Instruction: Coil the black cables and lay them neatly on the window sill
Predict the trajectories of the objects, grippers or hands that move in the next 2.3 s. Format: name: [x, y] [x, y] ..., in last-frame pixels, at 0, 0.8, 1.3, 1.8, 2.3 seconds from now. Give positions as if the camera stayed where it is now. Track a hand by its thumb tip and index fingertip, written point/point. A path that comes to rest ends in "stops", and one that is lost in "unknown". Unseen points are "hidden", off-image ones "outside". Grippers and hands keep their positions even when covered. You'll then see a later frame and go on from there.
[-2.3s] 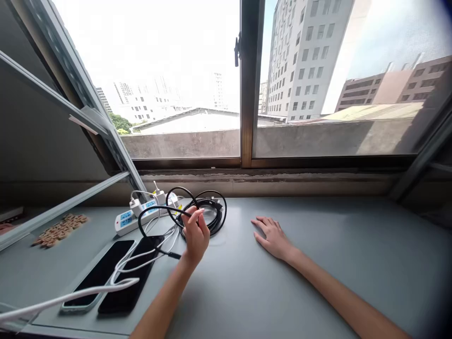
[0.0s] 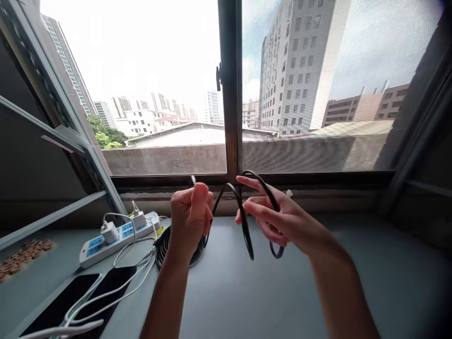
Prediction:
black HDMI cable: [239, 209] [252, 218] [247, 200] [269, 200] [267, 210]
left hand: [197, 184]/[206, 226] [269, 215]/[273, 237] [314, 276]/[291, 287] [269, 247]/[259, 262] [241, 201]/[233, 224]
right hand: [246, 203]/[238, 179] [259, 183]/[247, 173] [245, 221]/[243, 176] [261, 189]/[266, 167] [260, 197]/[266, 172]

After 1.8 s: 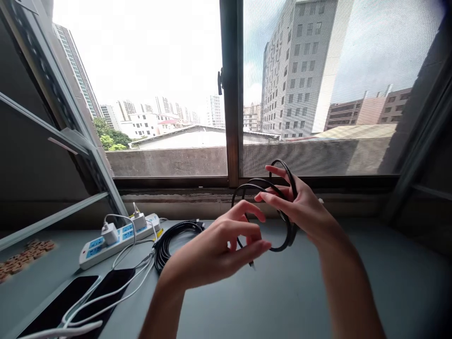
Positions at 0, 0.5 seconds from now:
black HDMI cable: [268, 202] [267, 213]
left hand: [268, 251]/[258, 266] [240, 204]/[232, 227]

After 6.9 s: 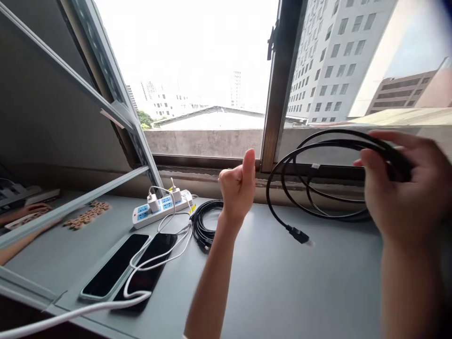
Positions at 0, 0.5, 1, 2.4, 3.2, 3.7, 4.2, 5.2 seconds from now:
black HDMI cable: hidden [339, 184] [342, 185] hidden hidden [336, 189] [352, 176] [297, 191]
left hand: [254, 154]/[249, 193] [288, 162]/[295, 152] [298, 168]/[293, 177] [272, 167]/[270, 183] [267, 163]/[271, 161] [263, 163]/[263, 195] [291, 182]/[301, 203] [273, 175]/[282, 169]

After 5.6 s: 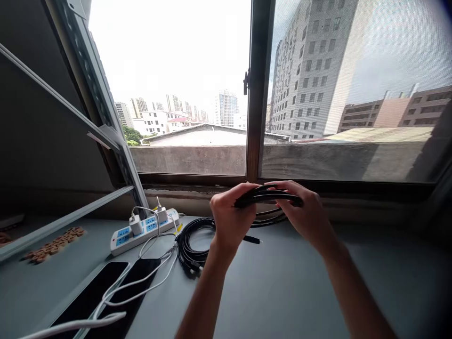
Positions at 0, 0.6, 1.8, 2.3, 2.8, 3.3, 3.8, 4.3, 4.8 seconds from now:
black HDMI cable: [267, 202] [268, 205] [268, 207] [269, 210] [268, 208] [266, 208] [274, 214] [264, 206] [261, 226]
left hand: [250, 196]/[262, 189] [262, 187]/[269, 178] [265, 188]/[269, 179] [275, 206]/[281, 203] [274, 196]/[255, 204] [266, 190]/[239, 209] [263, 186]/[248, 176] [251, 179]/[252, 188] [250, 181]/[239, 208]
right hand: [275, 194]/[268, 187] [274, 193]/[276, 201] [271, 204]/[278, 217] [272, 203]/[277, 219] [268, 203]/[272, 215] [270, 204]/[271, 211] [284, 191]/[306, 214] [278, 184]/[279, 164] [276, 189]/[264, 180]

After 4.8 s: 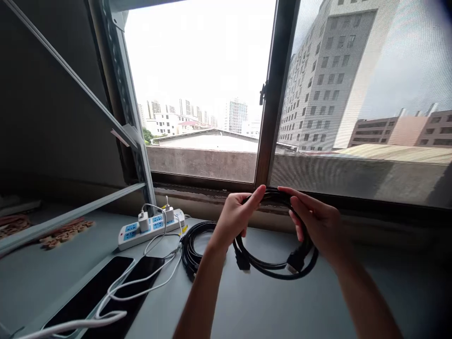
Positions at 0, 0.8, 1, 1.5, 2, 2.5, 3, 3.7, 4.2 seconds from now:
black HDMI cable: [275, 235] [262, 217] [262, 218] [260, 205] [268, 202] [271, 201] [263, 211] [277, 211] [267, 230]
left hand: [266, 189]/[253, 215] [261, 204]/[256, 202] [260, 201]/[259, 200] [252, 192]/[255, 190] [266, 196]/[272, 198] [262, 197]/[269, 199] [245, 194]/[249, 194] [262, 199]/[255, 193] [252, 224]/[244, 220]
right hand: [292, 199]/[279, 189] [282, 216]/[271, 193] [281, 217]/[273, 194] [282, 213]/[277, 189] [281, 207]/[280, 198] [279, 211]/[289, 216] [286, 213]/[287, 204] [289, 197]/[293, 217] [281, 229]/[280, 225]

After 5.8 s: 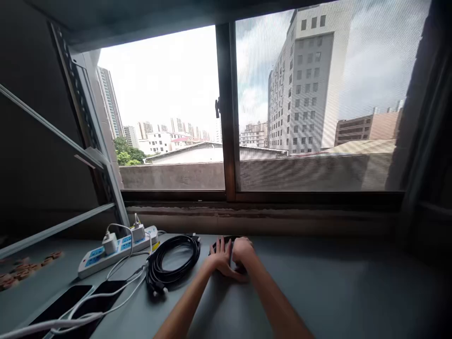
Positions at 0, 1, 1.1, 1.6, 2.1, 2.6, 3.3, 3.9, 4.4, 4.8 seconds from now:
black HDMI cable: [230, 250] [226, 252] [226, 254] [229, 256] [228, 260] stops
black HDMI cable: hidden hidden hidden hidden hidden [174, 260] [171, 254] [167, 255] [147, 258] [139, 278]
left hand: [241, 285]/[229, 239] [244, 269]/[231, 244] [245, 269]/[229, 243] [244, 268]/[226, 242] [233, 262]/[233, 259] [200, 259]/[195, 254] [195, 251]/[196, 251] [187, 244]/[187, 240] [180, 247]/[184, 234] [180, 263]/[186, 284]
right hand: [229, 250]/[232, 244] [236, 267]/[238, 258] [236, 265]/[238, 262] [247, 259]/[250, 260] [259, 265]/[261, 271] [257, 270]/[263, 280] [259, 272]/[262, 280] [258, 276]/[262, 283] stops

